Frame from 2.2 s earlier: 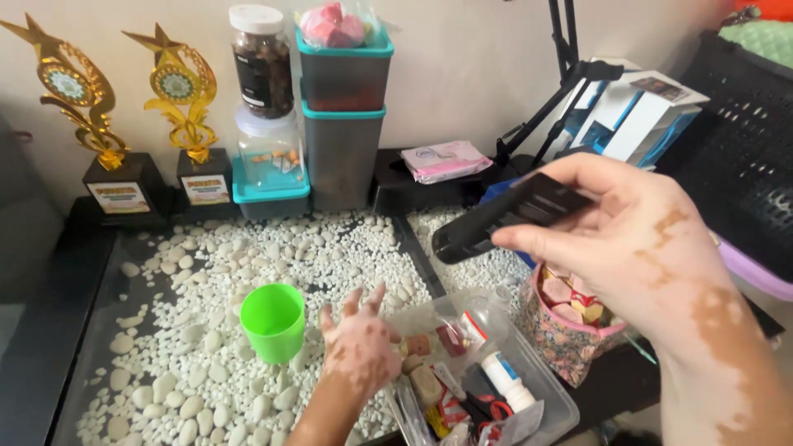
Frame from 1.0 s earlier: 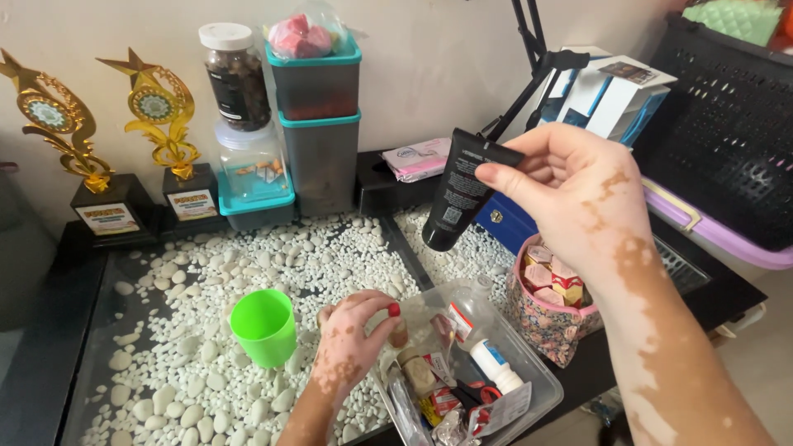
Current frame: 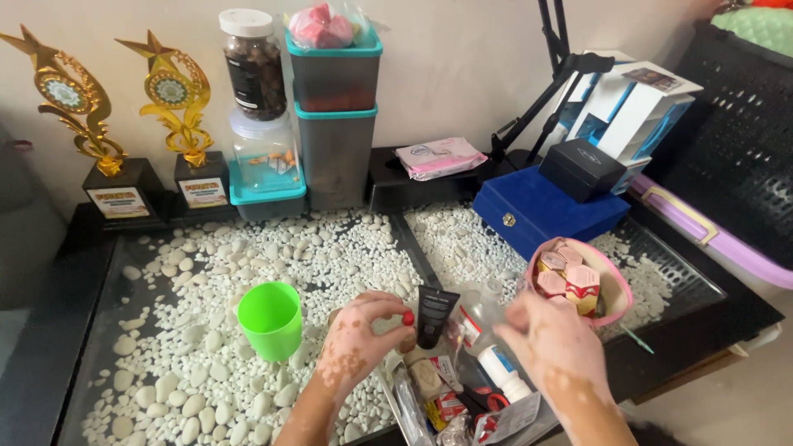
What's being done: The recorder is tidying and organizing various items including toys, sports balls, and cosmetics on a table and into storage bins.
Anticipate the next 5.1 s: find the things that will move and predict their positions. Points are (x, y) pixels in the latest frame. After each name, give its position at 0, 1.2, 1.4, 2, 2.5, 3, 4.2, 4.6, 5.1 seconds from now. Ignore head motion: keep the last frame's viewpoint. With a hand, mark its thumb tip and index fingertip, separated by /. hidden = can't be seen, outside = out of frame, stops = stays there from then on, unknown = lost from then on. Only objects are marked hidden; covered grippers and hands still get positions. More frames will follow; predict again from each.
white bottle with blue label: (503, 373) (491, 350) stops
small beige-capped jar: (425, 375) (425, 375) (425, 375) (437, 365) (426, 381) (422, 368) (383, 336) stops
left hand: (408, 331)/(408, 313) (381, 299)/(389, 277) (380, 297)/(389, 278) (376, 298)/(385, 275) (377, 304)/(391, 281) (399, 355)/(377, 256) (383, 324)/(369, 252) (377, 322)/(371, 253) (372, 326)/(371, 257)
right hand: (483, 328)/(499, 308) (490, 358)/(486, 327) (490, 355)/(486, 323) (424, 376)/(438, 326) (428, 403)/(415, 363) (424, 386)/(416, 343) (448, 392)/(432, 376) (447, 401)/(428, 385) (574, 301)/(590, 288)

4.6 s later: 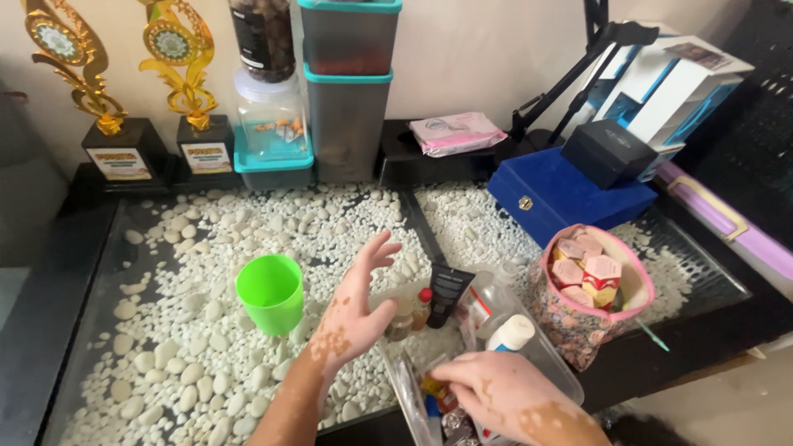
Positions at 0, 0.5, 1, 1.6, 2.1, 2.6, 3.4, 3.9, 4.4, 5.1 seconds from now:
floral pouch with pink trim: (590, 294) (590, 294) (590, 294) (590, 294) (590, 294) (580, 280) (580, 325) (541, 416) outside hidden
red and yellow hexagonal box with pink top: (601, 278) (601, 278) (618, 290) (610, 283) (598, 276) (588, 268) (616, 281) (578, 375) outside hidden
left hand: (388, 303)/(385, 230) (383, 306)/(385, 234) (383, 297)/(381, 231) (383, 296)/(381, 232) (382, 293)/(379, 230) (393, 287)/(398, 230) (383, 267)/(334, 221) outside outside/(453, 434) (259, 423)/(260, 403)
right hand: (457, 387)/(438, 370) (597, 292)/(615, 278) (645, 275)/(661, 269) (592, 283)/(623, 276) (566, 289)/(639, 254) (525, 295)/(595, 261) (551, 296)/(621, 289) unknown

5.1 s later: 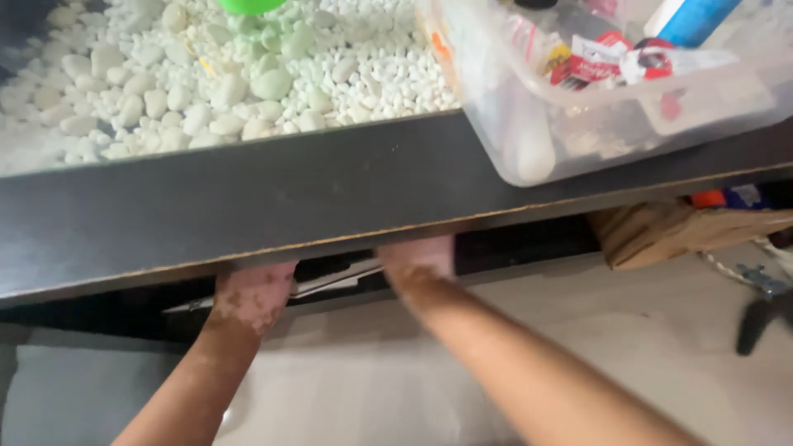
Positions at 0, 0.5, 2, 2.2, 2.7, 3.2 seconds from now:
black cosmetic tube: outside outside (665, 317) (534, 250) hidden hidden
small red-capped bottle: outside outside (614, 339) (504, 267) hidden hidden
white bottle with blue label: (694, 17) (694, 17) outside (637, 298) hidden hidden
small beige-capped jar: outside outside (565, 361) (478, 275) hidden hidden
floral pouch with pink trim: hidden hidden (402, 250) (404, 259) (403, 257) (428, 256)
clear plastic storage bin: (613, 74) (613, 74) (702, 383) (568, 328) (518, 231) (514, 229)
left hand: (284, 262)/(288, 243) (359, 243)/(339, 220) (344, 221)/(336, 209) (342, 221)/(329, 204) (352, 224)/(337, 201) (401, 230)/(378, 210)
right hand: (378, 216)/(388, 202) (400, 259)/(389, 233) outside (721, 399)/(745, 384) (565, 231)/(587, 202) (575, 228)/(599, 202)

